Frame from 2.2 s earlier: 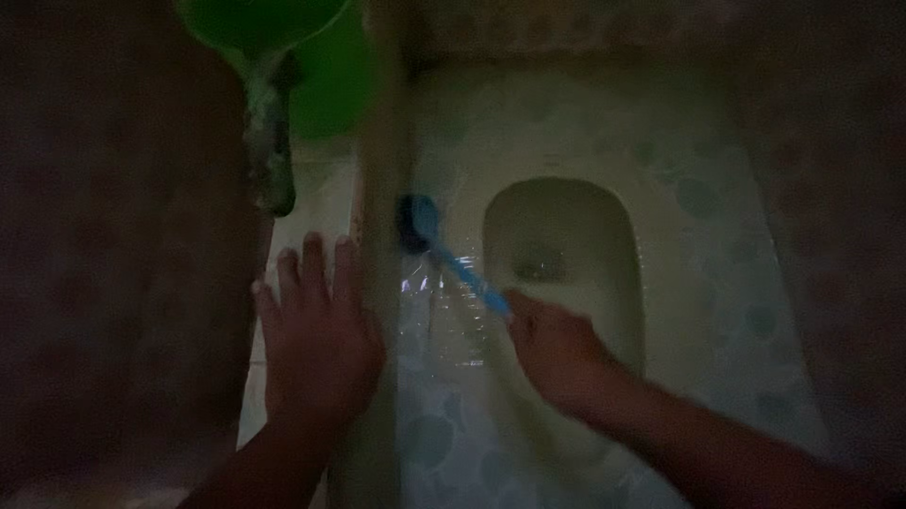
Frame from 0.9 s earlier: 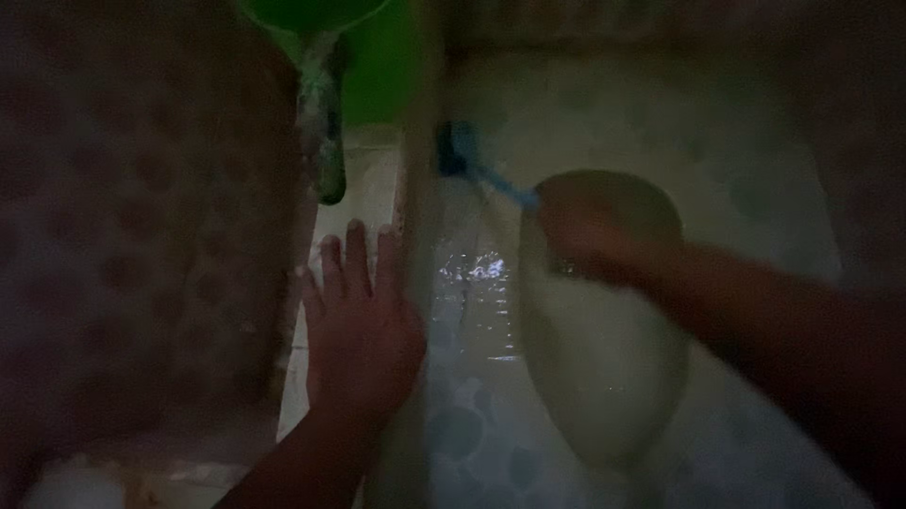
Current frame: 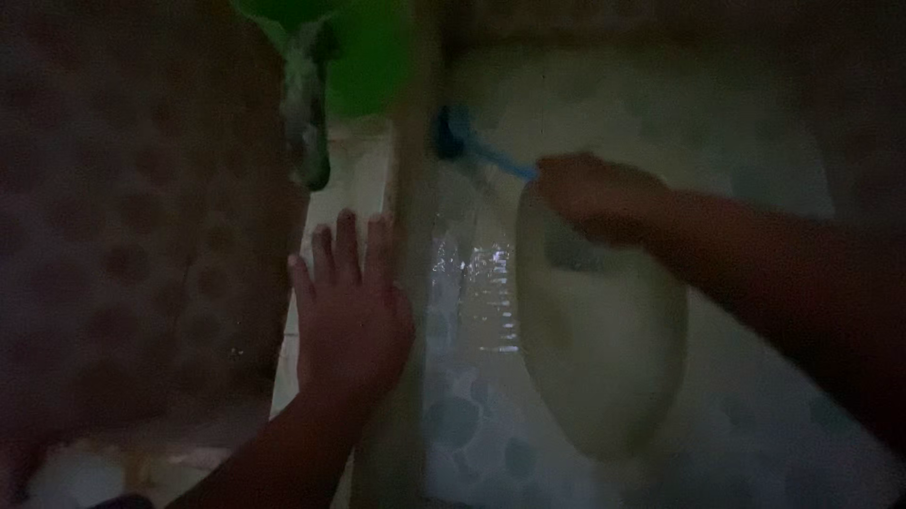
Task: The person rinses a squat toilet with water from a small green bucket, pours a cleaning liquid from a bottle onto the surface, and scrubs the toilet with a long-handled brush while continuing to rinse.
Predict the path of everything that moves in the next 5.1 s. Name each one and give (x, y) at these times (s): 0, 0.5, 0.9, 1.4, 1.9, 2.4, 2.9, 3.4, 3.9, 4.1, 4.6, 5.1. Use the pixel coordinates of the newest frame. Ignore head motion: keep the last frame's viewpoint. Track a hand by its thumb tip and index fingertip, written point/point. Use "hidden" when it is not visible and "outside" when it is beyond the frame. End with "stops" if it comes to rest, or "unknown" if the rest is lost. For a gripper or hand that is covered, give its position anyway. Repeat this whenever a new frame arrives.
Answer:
blue long-handled scrub brush: (494, 156) (488, 235) (474, 87) (487, 184) (498, 242) (479, 350) (489, 361) outside outside outside (448, 498) (468, 449)
left hand: (398, 289)/(375, 217) (384, 298)/(360, 228) (388, 297)/(362, 223) (393, 301)/(369, 230) (393, 296)/(369, 228) (387, 306)/(363, 239) (370, 301)/(347, 244) outside/(290, 436) outside/(292, 424) outside/(293, 427) outside/(291, 429) (325, 470)/(316, 406)
right hand: (547, 191)/(555, 196) (551, 277)/(543, 264) (534, 119)/(542, 112) (543, 214)/(551, 227) (557, 269)/(557, 287) (537, 411)/(529, 396) (543, 403)/(536, 388) outside outside outside outside outside/(530, 476)

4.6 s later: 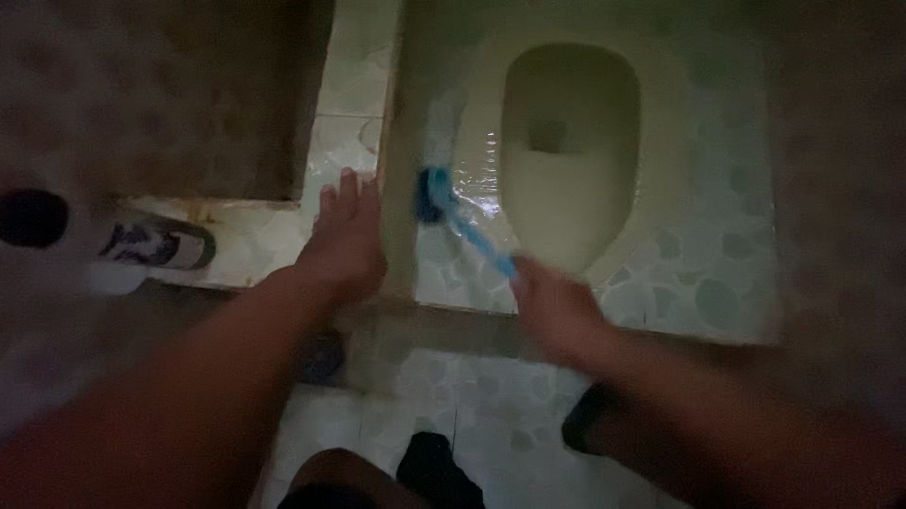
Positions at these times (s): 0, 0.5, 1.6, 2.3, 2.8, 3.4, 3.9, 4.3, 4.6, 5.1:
blue long-handled scrub brush: (474, 236) (489, 205) (513, 116) (541, 10) (508, 17) (663, 1) (523, 5) outside outside outside
left hand: (367, 255)/(365, 175) (392, 200)/(383, 161) (427, 91)/(408, 56) (432, 93)/(414, 59) (435, 90)/(416, 55) (428, 87)/(409, 52) (432, 85)/(412, 42) (432, 94)/(408, 49) (436, 88)/(414, 49) (434, 96)/(412, 54)
right hand: (520, 283)/(520, 275) (529, 240)/(531, 229) (554, 144)/(548, 135) (582, 34)/(582, 45) (538, 52)/(538, 47) (696, 35)/(702, 41) (558, 46)/(554, 25) (688, 16)/(694, 36) (684, 16)/(686, 33) (547, 18)/(544, 32)

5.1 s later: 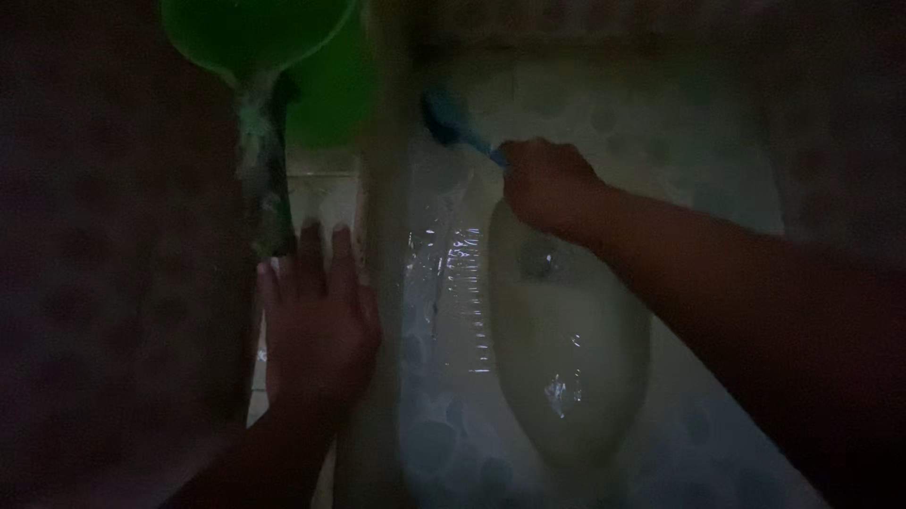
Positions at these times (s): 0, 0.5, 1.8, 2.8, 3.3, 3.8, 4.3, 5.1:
blue long-handled scrub brush: (477, 143) (462, 91) (528, 214) (528, 210) (652, 221) (623, 227) (761, 388) (741, 321)
left hand: (367, 284)/(338, 229) (366, 280)/(341, 225) (367, 279)/(338, 232) (364, 285)/(336, 235) (346, 276)/(322, 228) (342, 273)/(316, 234) (510, 387)/(500, 328) (702, 463)/(700, 423)
right hand: (515, 173)/(513, 183) (514, 126)/(521, 134) (584, 271)/(573, 240) (579, 266)/(570, 230) (673, 266)/(679, 269) (664, 273)/(658, 254) (816, 474)/(801, 445) (792, 392)/(781, 374)

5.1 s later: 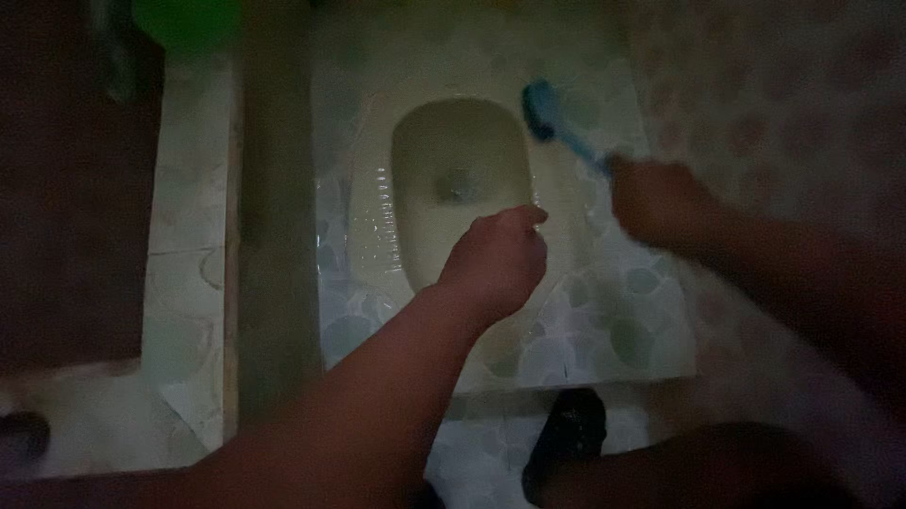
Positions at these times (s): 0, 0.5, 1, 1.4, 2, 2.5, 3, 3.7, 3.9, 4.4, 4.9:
blue long-handled scrub brush: (575, 143) (594, 259) (571, 166) (590, 256) (603, 206) (598, 205) (616, 267) (650, 135) (647, 220) (644, 82) (647, 199)
left hand: (533, 241)/(540, 221) (555, 246)/(563, 236) (566, 246)/(572, 227) (556, 247)/(560, 232) (557, 242)/(563, 221) (553, 229)/(556, 209) (549, 219)/(552, 197) (541, 213)/(546, 197) (541, 213)/(545, 199) (535, 206)/(540, 187) (540, 205)/(545, 188)
right hand: (616, 186)/(616, 181) (621, 338)/(625, 297) (604, 219)/(600, 189) (631, 340)/(625, 303) (642, 275)/(637, 261) (637, 260)/(627, 240) (657, 340)/(655, 323) (691, 191)/(680, 162) (668, 287)/(672, 273) (665, 141)/(673, 144) (668, 280)/(668, 245)

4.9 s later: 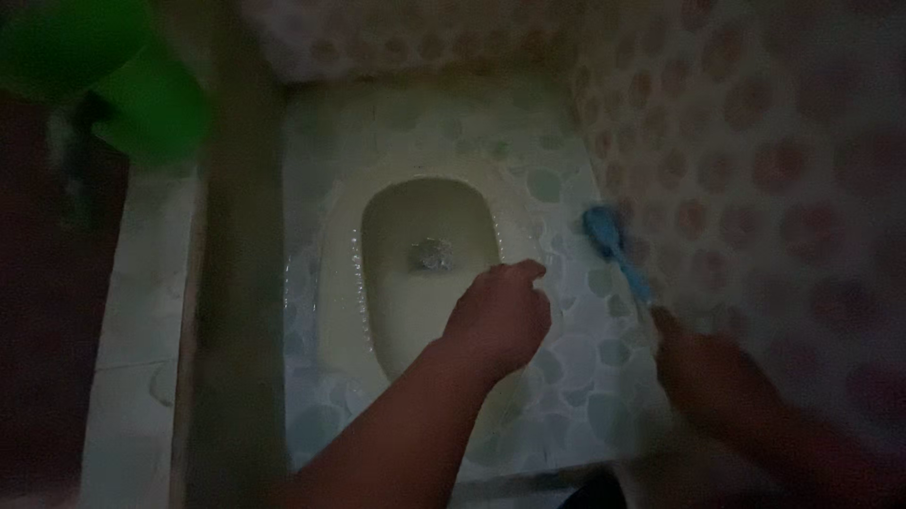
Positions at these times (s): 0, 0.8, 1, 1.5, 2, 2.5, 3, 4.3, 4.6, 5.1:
blue long-handled scrub brush: (631, 274) (616, 215) (614, 247) (603, 155) (615, 216) (600, 141) (602, 191) (599, 181) (585, 277) (559, 258)
left hand: (536, 296)/(537, 275) (535, 291)/(535, 266) (539, 290)/(539, 268) (535, 287)/(536, 265) (537, 283)/(536, 260) (525, 286)/(526, 263) (510, 287)/(510, 264) (494, 291)/(494, 266) (505, 293)/(506, 269) (506, 296)/(510, 269)
right hand: (661, 356)/(656, 318) (630, 271)/(634, 248) (634, 325)/(640, 282) (625, 198)/(625, 178) (651, 275)/(648, 253) (634, 178)/(640, 184) (621, 219)/(626, 223) (615, 197)/(618, 202) (633, 337)/(625, 326) (597, 308)/(589, 285)

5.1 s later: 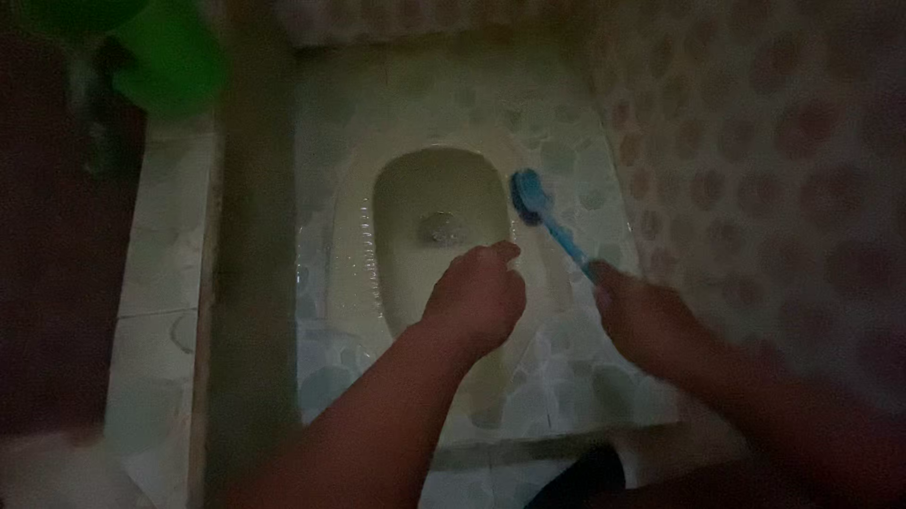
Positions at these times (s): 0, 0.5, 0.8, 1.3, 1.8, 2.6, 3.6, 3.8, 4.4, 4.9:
blue long-handled scrub brush: (563, 240) (564, 276) (576, 274) (632, 375) (616, 262) (643, 283) (604, 278) (601, 378) (581, 356) (681, 336)
left hand: (508, 275)/(513, 249) (517, 284)/(518, 260) (527, 300)/(529, 272) (546, 368)/(549, 332) (531, 391)/(537, 352) (540, 376)/(550, 341) (536, 391)/(542, 357) (546, 400)/(552, 364) (524, 434)/(530, 398) (533, 439)/(542, 400)
right hand: (600, 291)/(592, 268) (603, 333)/(596, 316) (605, 326)/(609, 313) (657, 462)/(660, 433) (640, 329)/(643, 318) (672, 330)/(671, 319) (642, 347)/(636, 322) (644, 465)/(635, 423) (640, 444)/(633, 420) (707, 425)/(714, 418)

